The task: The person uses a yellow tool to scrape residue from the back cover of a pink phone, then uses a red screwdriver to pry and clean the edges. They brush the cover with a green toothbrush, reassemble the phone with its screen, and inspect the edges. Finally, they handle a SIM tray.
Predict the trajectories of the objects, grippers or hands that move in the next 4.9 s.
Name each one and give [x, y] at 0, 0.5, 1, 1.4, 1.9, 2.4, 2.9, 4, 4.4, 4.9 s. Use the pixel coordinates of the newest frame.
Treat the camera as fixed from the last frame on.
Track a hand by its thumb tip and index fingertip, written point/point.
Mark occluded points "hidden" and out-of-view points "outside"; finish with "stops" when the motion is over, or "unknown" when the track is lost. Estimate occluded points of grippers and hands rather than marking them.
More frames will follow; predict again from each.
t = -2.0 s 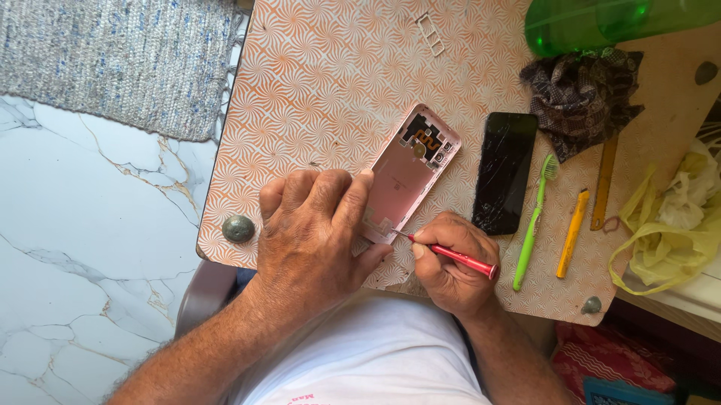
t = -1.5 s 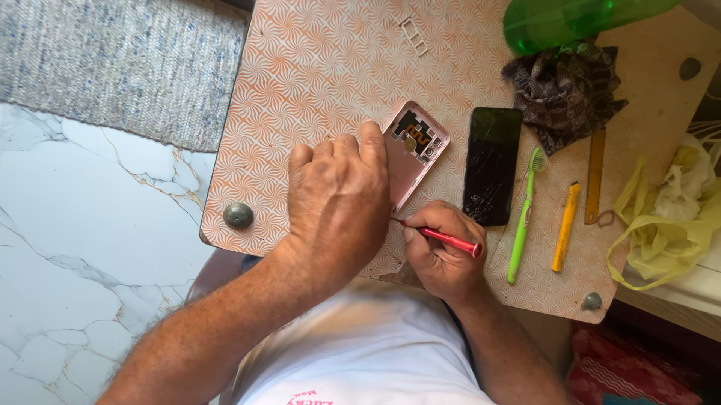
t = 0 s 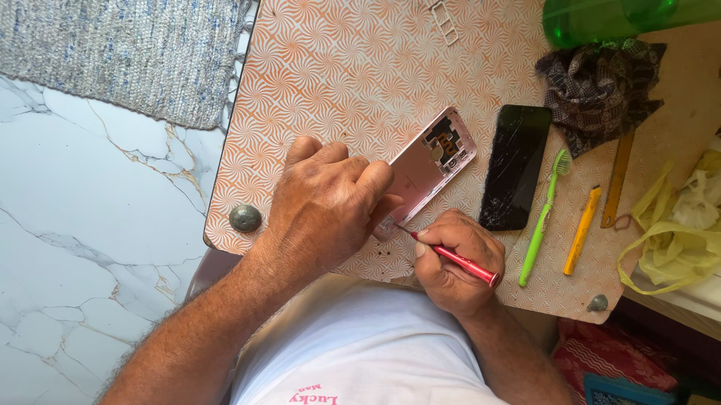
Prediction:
left hand: [402, 203]/[370, 193] [403, 199]/[367, 188] [388, 247]/[341, 177] [385, 244]/[345, 185] stops

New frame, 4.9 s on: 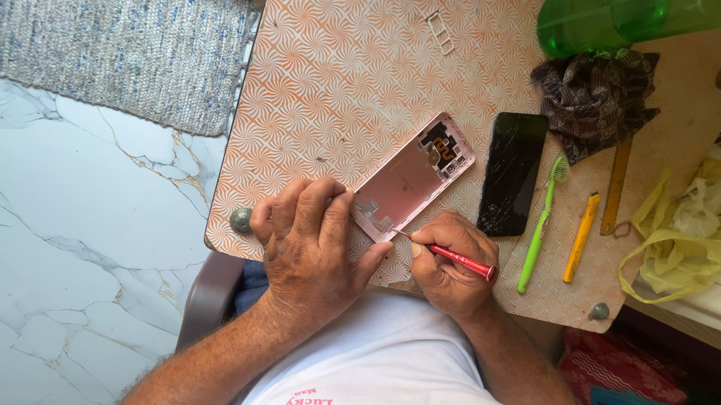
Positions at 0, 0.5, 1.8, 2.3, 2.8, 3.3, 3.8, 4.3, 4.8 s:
red screwdriver: [451, 255] [450, 255] [450, 254] [449, 253] [450, 255] [452, 252] [449, 255] [422, 244] [416, 242]
right hand: [416, 241]/[420, 236] [415, 241]/[419, 235] [416, 240]/[421, 237] [416, 239]/[420, 235] [416, 240]/[420, 234] [417, 239]/[420, 235] [415, 240]/[420, 235] [395, 226]/[400, 219] [388, 224]/[397, 217]

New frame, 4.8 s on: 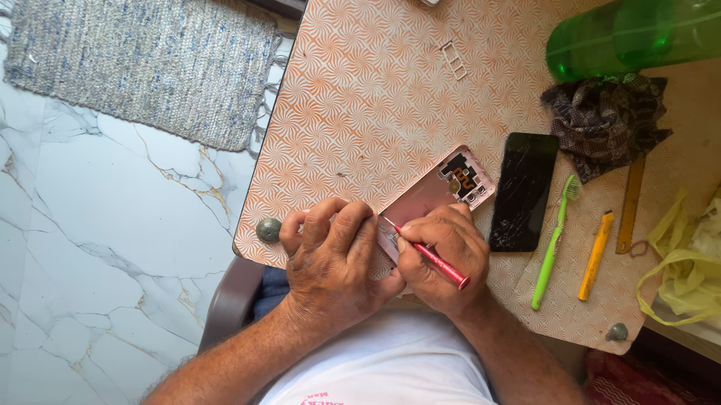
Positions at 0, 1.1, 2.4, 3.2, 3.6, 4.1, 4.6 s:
red screwdriver: [430, 255] [432, 258] [434, 257] [435, 259] [432, 261] [444, 265] [574, 313]
left hand: [400, 262]/[371, 218] [396, 269]/[373, 219] [399, 266]/[372, 220] [394, 269]/[371, 219] [397, 267]/[370, 221] [403, 263]/[370, 221] [402, 254]/[364, 181]
right hand: [404, 237]/[412, 231] [402, 238]/[409, 234] [403, 238]/[412, 234] [403, 236]/[411, 233] [401, 237]/[410, 233] [410, 237]/[418, 235] [505, 267]/[521, 267]

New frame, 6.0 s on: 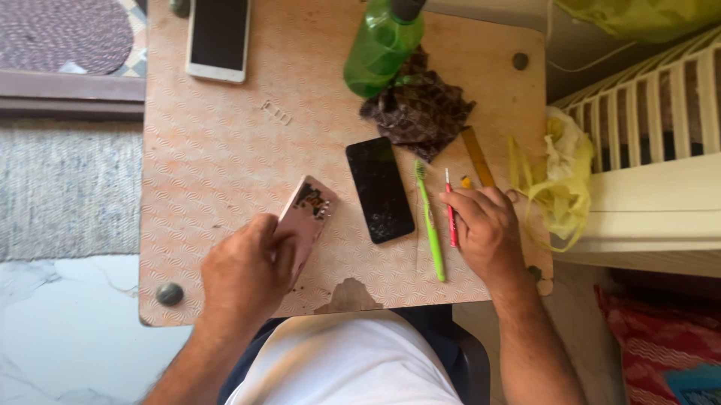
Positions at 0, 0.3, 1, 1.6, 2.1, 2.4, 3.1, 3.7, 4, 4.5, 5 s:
pink phone back cover: [300, 230] [296, 237] [304, 258] [317, 261] [317, 261] [317, 261] [323, 240] [310, 221] [297, 208] [294, 217] [280, 214]
red screwdriver: [451, 211] [451, 195] stops
green toothbrush: [429, 220] [429, 220] [443, 212] [372, 213] [373, 214] [371, 222] [350, 249] [338, 277] [332, 297] [338, 288] [355, 270]
left hand: [293, 241]/[275, 231] [286, 245]/[297, 222] [272, 257]/[330, 217] [298, 253]/[336, 224] [292, 245]/[338, 227] [294, 236]/[338, 232] [284, 215]/[341, 226] [268, 203]/[325, 204] [247, 196]/[320, 187] [242, 203]/[316, 190] [230, 203]/[302, 187]
right hand: [451, 208]/[444, 196] [460, 200]/[445, 187] [453, 246]/[451, 215] [384, 234]/[379, 217] [385, 235]/[379, 219] [385, 236]/[380, 220] [379, 257]/[372, 242] [359, 294]/[353, 275] [353, 304]/[344, 290] [374, 288]/[362, 279] [386, 278]/[370, 265]

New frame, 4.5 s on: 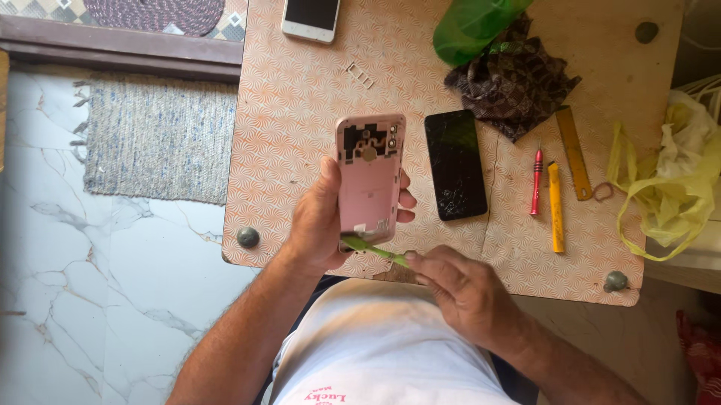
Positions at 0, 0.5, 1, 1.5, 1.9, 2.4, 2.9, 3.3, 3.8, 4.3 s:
pink phone back cover: [368, 182] [354, 178] [378, 202] [376, 203] [372, 206] [384, 212] [382, 212] [377, 203] [392, 210] [393, 219]
green toothbrush: [399, 260] [419, 245] [439, 212] [422, 221] [449, 215] [452, 194] [465, 196] [437, 252] [476, 214] [444, 190]
left hand: [323, 162]/[391, 158] [311, 161]/[377, 154] [338, 169]/[397, 182] [342, 173]/[389, 186] [340, 173]/[389, 189] [353, 174]/[406, 194] [352, 174]/[401, 196] [347, 171]/[398, 187] [356, 176]/[408, 192] [360, 183]/[407, 201]
right hand: [434, 266]/[424, 255] [449, 258]/[435, 242] [455, 237]/[443, 221] [436, 244]/[428, 227] [465, 241]/[455, 223] [466, 215]/[464, 195] [480, 226]/[474, 202] [466, 271]/[453, 251] [496, 236]/[486, 221] [465, 209]/[463, 191]

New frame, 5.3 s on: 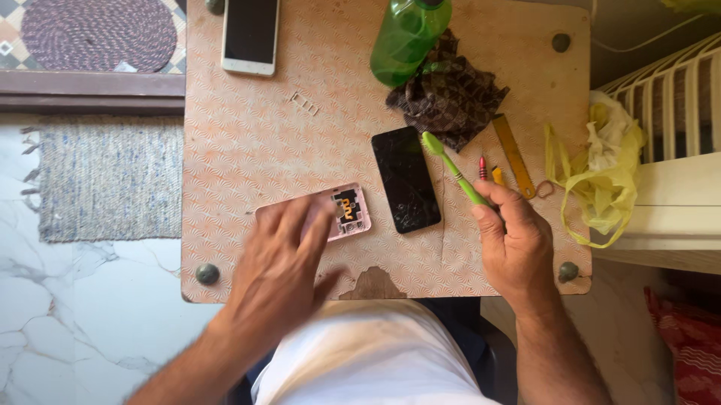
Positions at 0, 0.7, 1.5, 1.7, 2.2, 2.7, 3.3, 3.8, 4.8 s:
pink phone back cover: [313, 218] [300, 209] [304, 211] [315, 223] [329, 234] [335, 243] [340, 255] [340, 262] [337, 255]
green toothbrush: [466, 187] [446, 201] [436, 207] [403, 217] [382, 220] [426, 216] [431, 223] [421, 222] [422, 216]
left hand: [337, 278]/[329, 217] [259, 211]/[324, 189] [264, 199]/[332, 182] [277, 209]/[342, 198] [294, 220]/[355, 217] [342, 252]/[330, 197] [340, 268]/[341, 213] [338, 275]/[339, 219] [332, 268]/[336, 212]
right hand: [474, 206]/[480, 186] [459, 219]/[449, 201] [446, 228]/[443, 202] [420, 244]/[415, 219] [406, 230]/[395, 210] [444, 232]/[439, 211] [451, 232]/[433, 225] [443, 208]/[429, 214] [446, 204]/[430, 209]

